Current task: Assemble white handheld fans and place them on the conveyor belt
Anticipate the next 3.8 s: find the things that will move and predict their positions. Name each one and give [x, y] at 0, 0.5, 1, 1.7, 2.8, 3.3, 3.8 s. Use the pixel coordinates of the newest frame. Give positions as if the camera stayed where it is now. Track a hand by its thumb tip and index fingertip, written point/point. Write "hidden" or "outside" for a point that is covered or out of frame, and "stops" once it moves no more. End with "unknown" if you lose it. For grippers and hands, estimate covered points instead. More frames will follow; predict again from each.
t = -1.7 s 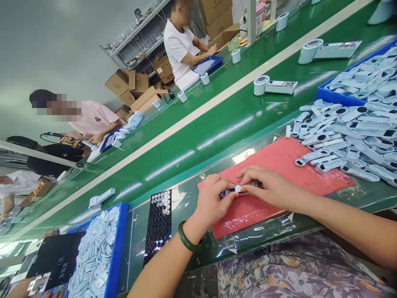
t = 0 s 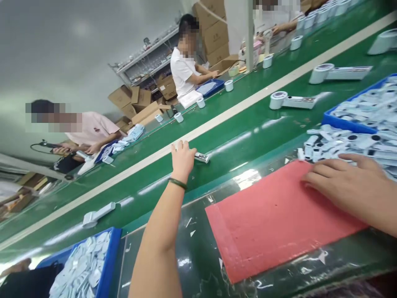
white handheld fan: [198, 156] [211, 137] stops
white handheld fan: [98, 215] [117, 198] [135, 182] [278, 223] [276, 229] [282, 238] [278, 235]
white fan handle cover with black oval: [198, 156] [213, 136] stops
white fan handle cover with black oval: hidden hidden [266, 205] [282, 196] [266, 223] [272, 232] [264, 227]

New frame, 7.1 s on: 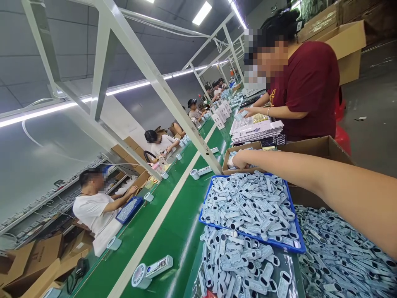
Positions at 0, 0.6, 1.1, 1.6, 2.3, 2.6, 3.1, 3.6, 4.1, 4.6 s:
thin black metal pry tool: hidden [233, 157] [220, 272] outside outside outside outside outside outside outside
right hand: [237, 172]/[238, 169] [236, 164]/[239, 161] [230, 293]/[232, 288] outside unknown

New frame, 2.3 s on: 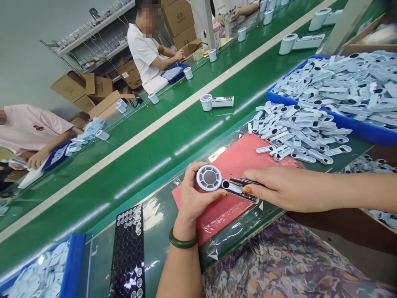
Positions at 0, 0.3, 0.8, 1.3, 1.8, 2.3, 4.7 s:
white handheld fan: [226, 185] [227, 185] [228, 185] [229, 185] [230, 185] [225, 187] [217, 174]
white fan handle cover with black oval: [231, 187] [234, 187] [235, 186] [236, 186] [236, 186] [232, 189] [220, 175]
thin black metal pry tool: [242, 182] [244, 182] [245, 182] [245, 184] [245, 184] [241, 186] outside
left hand: [228, 194]/[207, 166] [230, 194]/[209, 167] [230, 193]/[209, 167] [231, 194]/[210, 166] [233, 196]/[212, 166] [228, 199]/[208, 165] [215, 175]/[200, 158]
right hand: [245, 189]/[256, 195] [247, 188]/[256, 195] [249, 188]/[259, 193] [251, 190]/[258, 192] [252, 190]/[262, 194] [245, 192]/[258, 196] [325, 13]/[311, 25]

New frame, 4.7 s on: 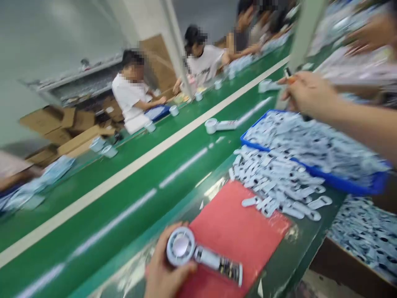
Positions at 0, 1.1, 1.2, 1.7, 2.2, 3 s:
white handheld fan: [203, 257] outside outside outside [205, 291] [196, 272]
white fan handle cover with black oval: [207, 257] outside outside outside [203, 247] hidden
thin black metal pry tool: [290, 79] hidden hidden [193, 217] [197, 233] [208, 217]
left hand: [200, 263]/[182, 227] outside/[189, 250] outside/[190, 251] outside/[201, 255] [200, 289]/[187, 240] [188, 276]/[173, 236]
right hand: [276, 95]/[266, 98] [205, 257]/[208, 266] [203, 261]/[206, 273] [202, 294]/[209, 282] [184, 234]/[194, 223] [209, 223]/[211, 214]

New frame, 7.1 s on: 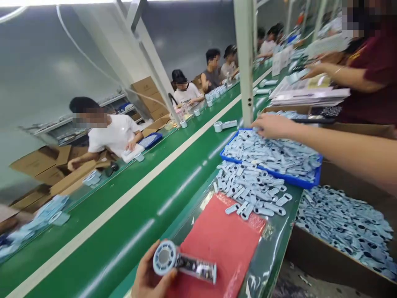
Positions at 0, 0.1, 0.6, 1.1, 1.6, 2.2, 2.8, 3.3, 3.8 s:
white handheld fan: [184, 263] [185, 264] [193, 281] outside outside outside [201, 287] [149, 210] [148, 215]
white fan handle cover with black oval: hidden hidden [214, 232] [181, 294] outside outside [200, 287] [151, 210] [149, 214]
left hand: [173, 262]/[159, 242] [175, 264]/[162, 242] [195, 288]/[191, 271] [192, 287]/[190, 277] [198, 296]/[197, 288] outside/[206, 293] [191, 296]/[191, 279] [143, 214]/[151, 203] [189, 256]/[197, 241]
right hand: [256, 134]/[251, 130] [255, 134]/[254, 133] [215, 218]/[214, 215] [190, 280]/[192, 277] [202, 282]/[201, 283] [212, 297]/[193, 283] [210, 248]/[201, 239] [205, 256]/[196, 250] [206, 281]/[196, 275]

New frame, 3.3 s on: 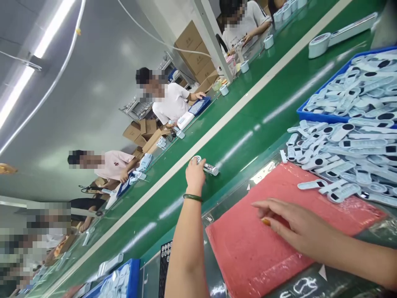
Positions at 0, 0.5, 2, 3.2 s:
white handheld fan: [205, 166] [204, 169] [206, 166] [218, 149]
white fan handle cover with black oval: [207, 166] [205, 169] [208, 166] [219, 148]
left hand: [199, 168]/[205, 161] [244, 210]/[253, 200] [237, 210]/[247, 201] [225, 201]/[227, 194]
right hand: [266, 216]/[253, 207] [264, 234]/[252, 225] [219, 168]/[218, 158] [264, 151]/[262, 153]

